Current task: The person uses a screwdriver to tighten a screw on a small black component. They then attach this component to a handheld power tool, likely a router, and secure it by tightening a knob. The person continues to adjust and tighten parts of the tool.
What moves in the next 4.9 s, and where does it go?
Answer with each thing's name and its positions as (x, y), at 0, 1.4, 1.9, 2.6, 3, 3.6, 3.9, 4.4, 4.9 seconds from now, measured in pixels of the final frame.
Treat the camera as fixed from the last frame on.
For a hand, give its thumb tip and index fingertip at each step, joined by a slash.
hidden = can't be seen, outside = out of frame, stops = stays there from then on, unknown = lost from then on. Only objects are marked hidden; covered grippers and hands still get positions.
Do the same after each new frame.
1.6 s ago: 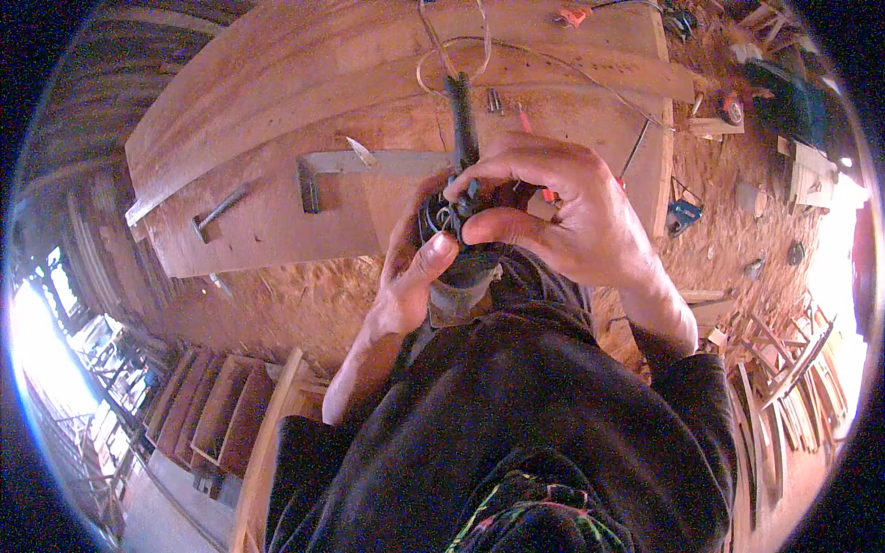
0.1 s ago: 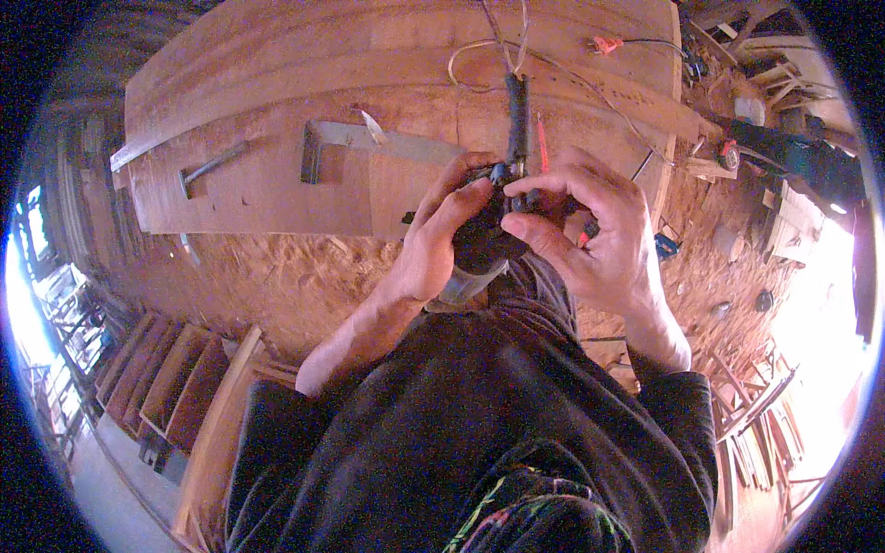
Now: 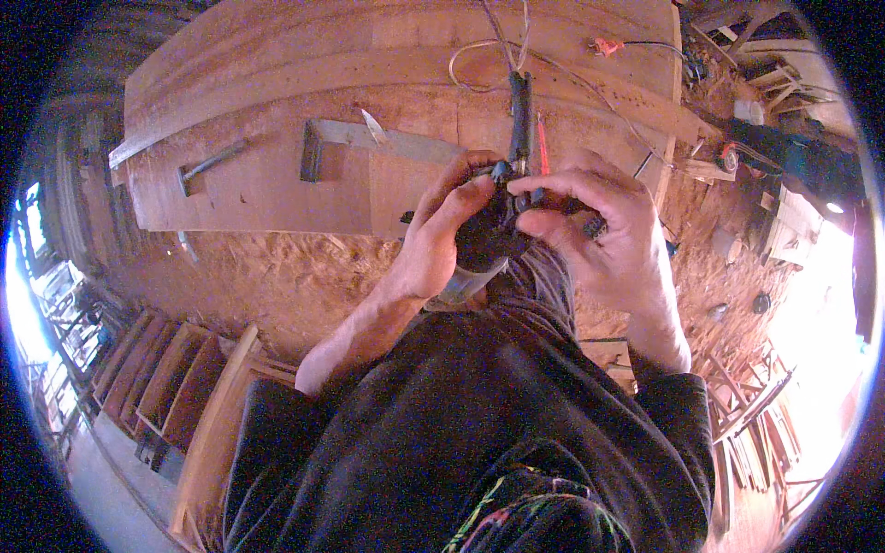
black trim router body with power cord: (485, 238) (479, 243) (481, 242) (483, 233) (473, 223) (449, 218) (462, 214) (459, 223) (466, 230)
blue-black vented router end cap: hidden outside outside outside outside outside outside (489, 58) (506, 77)
left hand: (479, 178)/(504, 163) (451, 200)/(474, 164) (457, 206)/(478, 162) (471, 202)/(489, 170) (462, 193)/(480, 166) (439, 186)/(453, 162) (456, 173)/(472, 157) (458, 177)/(477, 165) (466, 188)/(485, 174)
right hand: (519, 227)/(523, 189) (516, 200)/(502, 186) (503, 234)/(503, 194) (493, 243)/(524, 215) (531, 52)/(531, 69) outside/(445, 6) outside (533, 23)/(471, 45) (528, 86)/(499, 64)

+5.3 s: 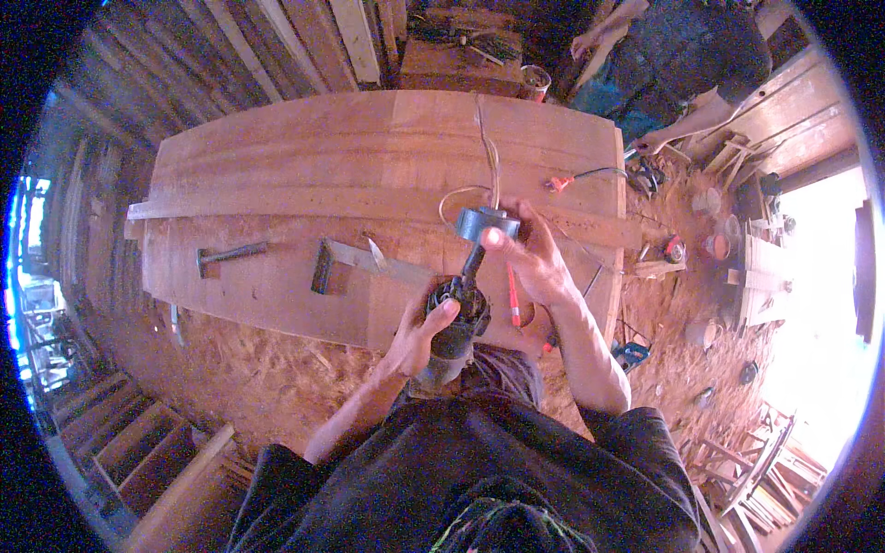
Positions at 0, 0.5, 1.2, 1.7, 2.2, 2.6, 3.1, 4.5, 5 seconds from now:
black trim router body with power cord: (452, 329) (453, 328) (457, 325) (451, 326) (449, 335) (450, 334) (454, 329) (473, 331) (472, 328)
blue-black vented router end cap: (487, 227) (487, 219) (484, 205) (480, 206) (480, 223) (489, 226) (500, 220) (522, 206) (530, 225)
left hand: (454, 300)/(462, 288) (449, 303)/(461, 290) (451, 296)/(463, 286) (445, 284)/(461, 282) (434, 311)/(451, 289) (432, 317)/(448, 291) (443, 314)/(457, 288) (467, 346)/(474, 300) (467, 339)/(473, 297)
right hand: (478, 236)/(484, 199) (475, 227)/(491, 186) (508, 200)/(483, 190) (512, 182)/(465, 196) (462, 255)/(484, 191) (467, 277)/(502, 184) (472, 291)/(513, 186) (526, 222)/(517, 189) (521, 264)/(521, 203)

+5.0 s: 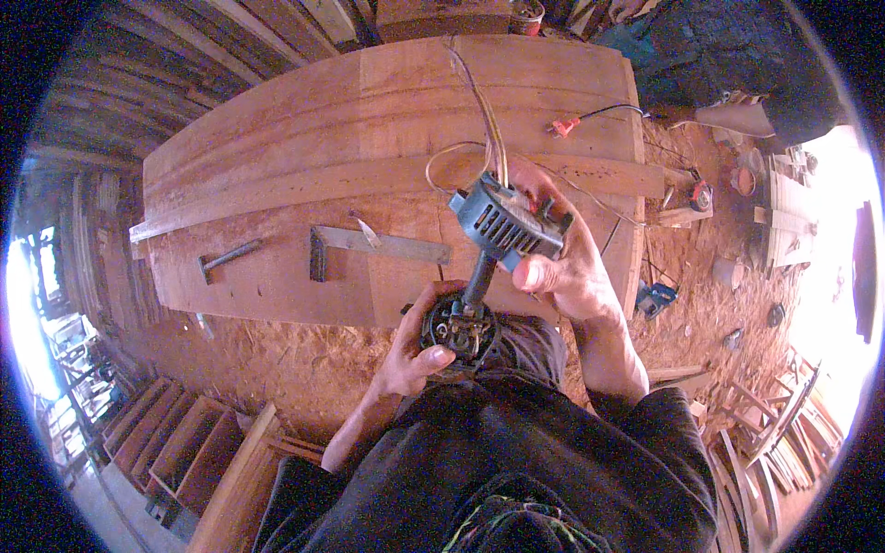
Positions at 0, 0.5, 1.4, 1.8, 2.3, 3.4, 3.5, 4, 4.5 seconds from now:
blue-black vented router end cap: (507, 223) (497, 241) (523, 210) (512, 206) (527, 218) (514, 228) (513, 225) (488, 298) (490, 289)
left hand: (449, 356)/(464, 287) (448, 353)/(461, 286) (450, 352)/(464, 295) (458, 326)/(470, 279) (454, 332)/(473, 285) (461, 329)/(479, 285) (461, 327)/(476, 283) (451, 324)/(460, 269) (469, 322)/(466, 268)
right hand: (500, 275)/(504, 179) (523, 291)/(503, 189) (563, 204)/(507, 213) (551, 185)/(503, 194) (561, 217)/(510, 204) (537, 232)/(492, 215) (537, 225)/(490, 208) (495, 336)/(484, 239) (497, 326)/(496, 234)

